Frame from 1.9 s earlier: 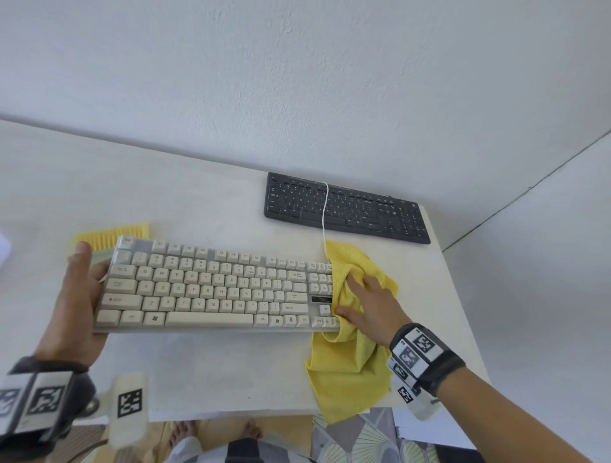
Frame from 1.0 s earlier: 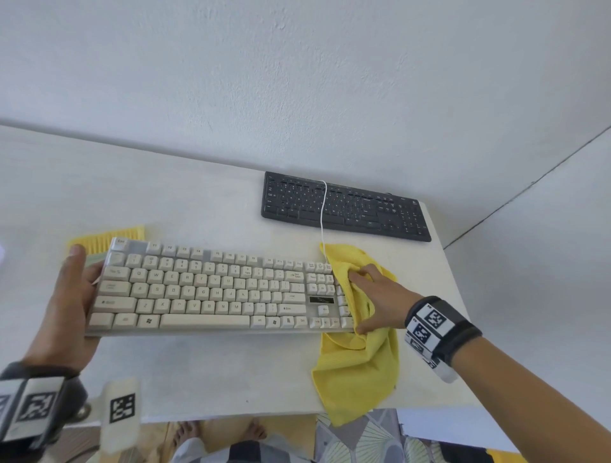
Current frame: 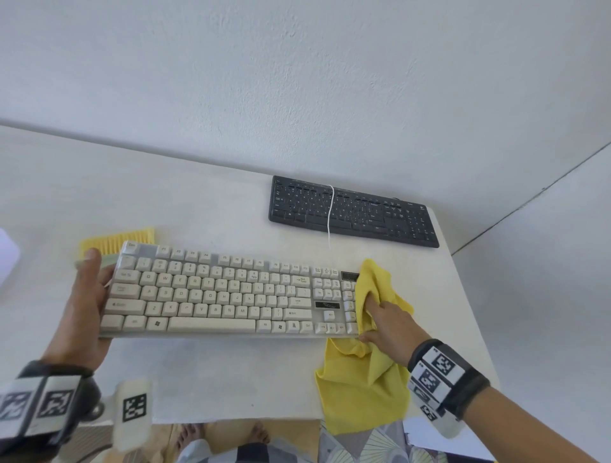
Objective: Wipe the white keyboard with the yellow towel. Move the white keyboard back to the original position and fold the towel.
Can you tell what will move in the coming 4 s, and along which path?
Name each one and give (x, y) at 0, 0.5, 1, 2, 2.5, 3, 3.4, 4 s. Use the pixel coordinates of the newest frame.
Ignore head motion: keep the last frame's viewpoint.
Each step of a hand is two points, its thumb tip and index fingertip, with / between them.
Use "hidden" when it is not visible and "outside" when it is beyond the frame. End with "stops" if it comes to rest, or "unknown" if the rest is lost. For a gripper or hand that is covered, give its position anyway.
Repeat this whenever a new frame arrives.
white keyboard: (248, 294) (249, 295) (247, 292) (282, 280) (251, 295) (251, 295) (251, 295) (288, 296)
yellow towel: (367, 353) (355, 343) (325, 266) (230, 302) (91, 237) (49, 299) (42, 303) (42, 303)
left hand: (95, 255)/(154, 258) (91, 244)/(156, 258) (103, 260)/(164, 254) (146, 243)/(171, 284) (123, 322)/(122, 257) (11, 313)/(24, 286) (129, 295)/(132, 295) (203, 297)/(174, 270)
right hand: (357, 334)/(362, 296) (351, 280)/(363, 297) (297, 283)/(292, 289) (241, 307)/(219, 305) (115, 217)/(87, 185) (70, 309)/(47, 298) (180, 290)/(162, 267) (365, 300)/(372, 285)

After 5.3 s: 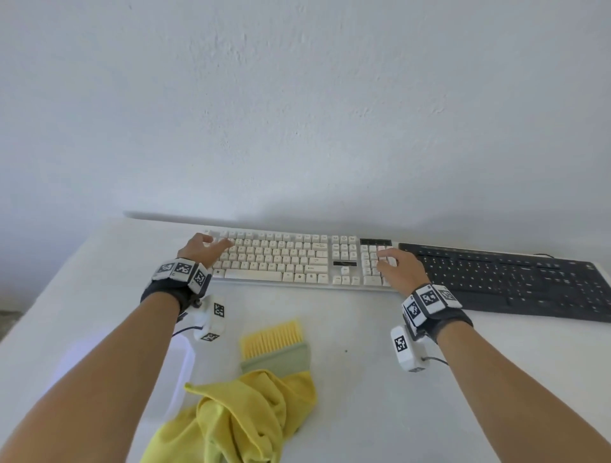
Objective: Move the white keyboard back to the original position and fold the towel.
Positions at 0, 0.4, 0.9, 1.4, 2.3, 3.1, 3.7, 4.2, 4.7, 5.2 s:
yellow towel: (239, 420) (239, 420) (259, 438) outside outside outside outside outside outside outside
left hand: (231, 242)/(212, 242) (249, 272)/(249, 266) (253, 422)/(245, 381) (354, 402)/(339, 400) (397, 339)/(415, 371) (527, 445)/(575, 460) outside outside/(469, 423) outside outside
right hand: (378, 263)/(374, 257) (313, 339)/(305, 322) (312, 401)/(317, 399) (493, 393)/(473, 381) outside outside outside outside outside outside

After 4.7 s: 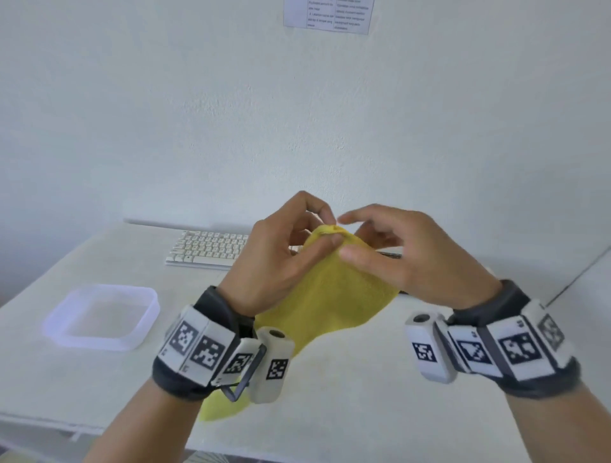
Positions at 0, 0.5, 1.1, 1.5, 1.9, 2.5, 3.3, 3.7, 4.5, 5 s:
yellow towel: (320, 298) (353, 277) (338, 281) (345, 318) (340, 318) (355, 304) (335, 299) (331, 293) (166, 269) (72, 294)
left hand: (341, 235)/(332, 229) (298, 331)/(293, 335) (263, 238)/(252, 246) (345, 273)/(348, 271) (337, 267)/(348, 265) (322, 300)/(320, 287) (328, 258)/(323, 284) (304, 263)/(306, 257) (172, 261)/(166, 262) (75, 297)/(75, 293)
right hand: (345, 249)/(338, 231) (394, 190)/(392, 203) (434, 249)/(434, 263) (352, 278)/(347, 278) (339, 288)/(341, 280) (393, 256)/(381, 264) (331, 297)/(331, 291) (358, 300)/(363, 280) (216, 289)/(233, 261) (125, 308)/(122, 306)

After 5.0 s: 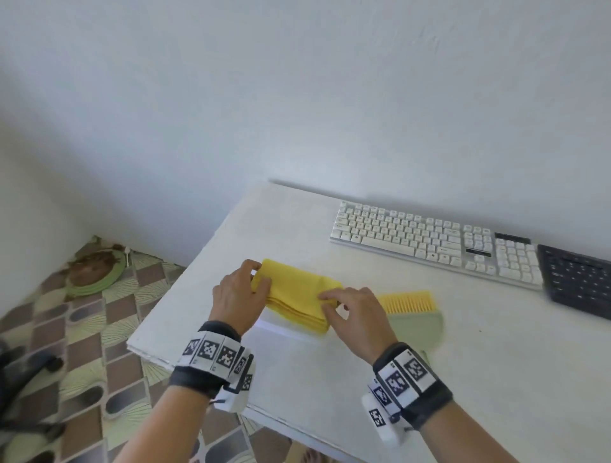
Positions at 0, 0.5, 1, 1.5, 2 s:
green hand brush with yellow bristles: (414, 322) (405, 315) (412, 299) (296, 300) (283, 253)
left hand: (265, 277)/(260, 269) (253, 289)/(250, 274) (259, 302)/(260, 287) (246, 284)/(260, 287) (246, 239)/(254, 239)
right hand: (325, 304)/(318, 299) (401, 333)/(420, 338) (425, 337)/(437, 343) (327, 315)/(330, 307) (339, 267)/(337, 253)

